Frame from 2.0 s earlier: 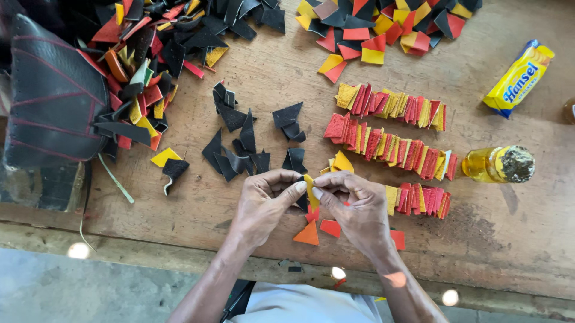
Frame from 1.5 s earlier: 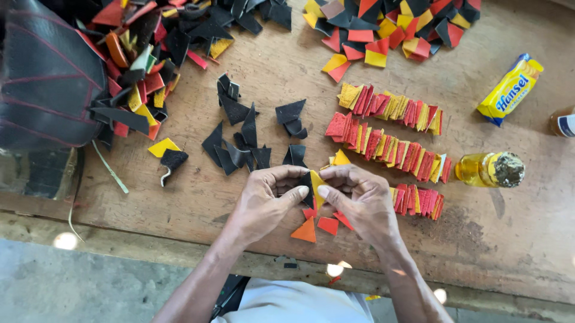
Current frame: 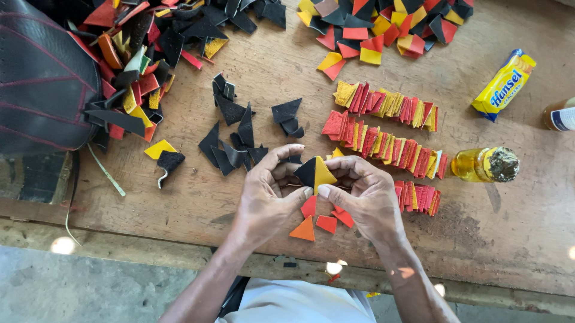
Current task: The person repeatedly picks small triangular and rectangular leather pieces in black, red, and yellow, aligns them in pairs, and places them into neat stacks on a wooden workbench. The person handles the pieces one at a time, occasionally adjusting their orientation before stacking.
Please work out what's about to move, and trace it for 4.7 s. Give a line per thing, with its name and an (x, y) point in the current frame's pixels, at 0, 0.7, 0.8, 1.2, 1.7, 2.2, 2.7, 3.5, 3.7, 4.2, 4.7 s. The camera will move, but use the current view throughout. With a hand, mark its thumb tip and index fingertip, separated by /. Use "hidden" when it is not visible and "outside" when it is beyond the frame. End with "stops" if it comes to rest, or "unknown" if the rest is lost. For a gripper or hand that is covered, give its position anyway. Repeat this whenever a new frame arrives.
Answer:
black leather triangle: (305, 172) (304, 170) (303, 160) (300, 163) (305, 181) (310, 197) hidden hidden hidden hidden hidden
yellow leather triangle: (323, 174) (319, 170) (318, 163) (311, 172) (315, 188) (322, 194) hidden hidden hidden hidden hidden
yellow leather rectangle: (382, 195) (382, 195) (382, 195) (382, 195) (382, 195) (382, 195) (382, 195) (382, 195) (382, 195) (387, 202) (392, 210)
left hand: (311, 192)/(303, 147) (302, 187)/(305, 170) (300, 178)/(303, 170) (299, 174)/(302, 163) (310, 183)/(312, 172) (269, 154)/(279, 149) (264, 195)/(261, 182) (279, 204)/(284, 192) (314, 223)/(329, 192) (345, 225)/(369, 179) (356, 236)/(378, 195)
right hand: (323, 190)/(326, 165) (316, 185)/(316, 170) (316, 180)/(312, 166) (315, 179)/(311, 165) (316, 184)/(313, 178) (323, 202)/(318, 185) (370, 161)/(373, 142) (371, 209)/(380, 183) (373, 206)/(381, 185) (377, 207)/(380, 186) (403, 216)/(404, 206)

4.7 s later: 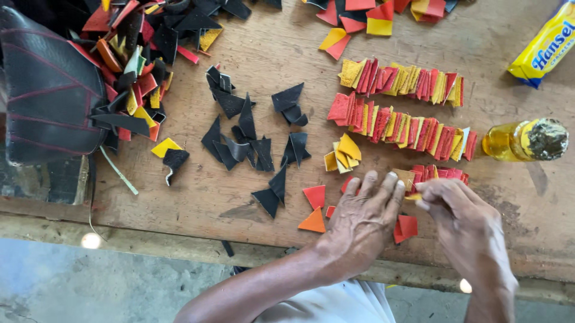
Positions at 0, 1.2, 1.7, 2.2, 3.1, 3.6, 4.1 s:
black leather triangle: (287, 97) (287, 97) (284, 99) (308, 148) (315, 164) (314, 167) (334, 148)
yellow leather rectangle: (413, 196) (385, 166) (363, 165) (333, 155) (333, 165) (332, 168) (350, 153)
left hand: (377, 225)/(399, 181) (269, 143)/(271, 127) (269, 105)/(263, 81) (304, 156)/(303, 141) (318, 176)/(316, 160) (316, 177)/(316, 163) (335, 162)/(336, 148)
right hand: (427, 203)/(428, 191) (391, 174)/(406, 150) (367, 181)/(371, 159) (335, 169)/(342, 145) (337, 177)/(341, 153) (337, 183)/(341, 158) (352, 168)/(363, 143)

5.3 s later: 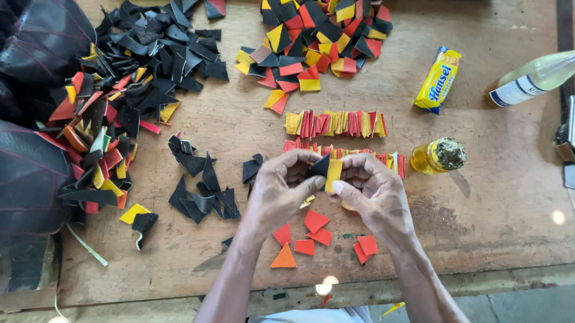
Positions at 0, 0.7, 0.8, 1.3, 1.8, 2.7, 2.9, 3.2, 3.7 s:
black leather triangle: (321, 167) (311, 189) (314, 191) (317, 191) (314, 199) (319, 209) (327, 167) hidden hidden
yellow leather rectangle: (333, 175) (324, 196) (328, 197) (329, 196) (328, 200) (320, 188) (338, 152) hidden hidden
left hand: (325, 182)/(323, 161) (314, 200)/(316, 183) (318, 204)/(319, 186) (319, 191)/(320, 177) (317, 191)/(320, 182) (308, 184)/(301, 166) (225, 159)/(218, 149) (199, 177)/(195, 168) (341, 203)/(356, 185)
right hand: (336, 186)/(337, 167) (322, 196)/(324, 184) (328, 201)/(328, 187) (332, 190)/(332, 180) (329, 189)/(328, 183) (327, 206)/(323, 194) (342, 169)/(333, 156) (322, 164)/(313, 154) (387, 201)/(378, 189)

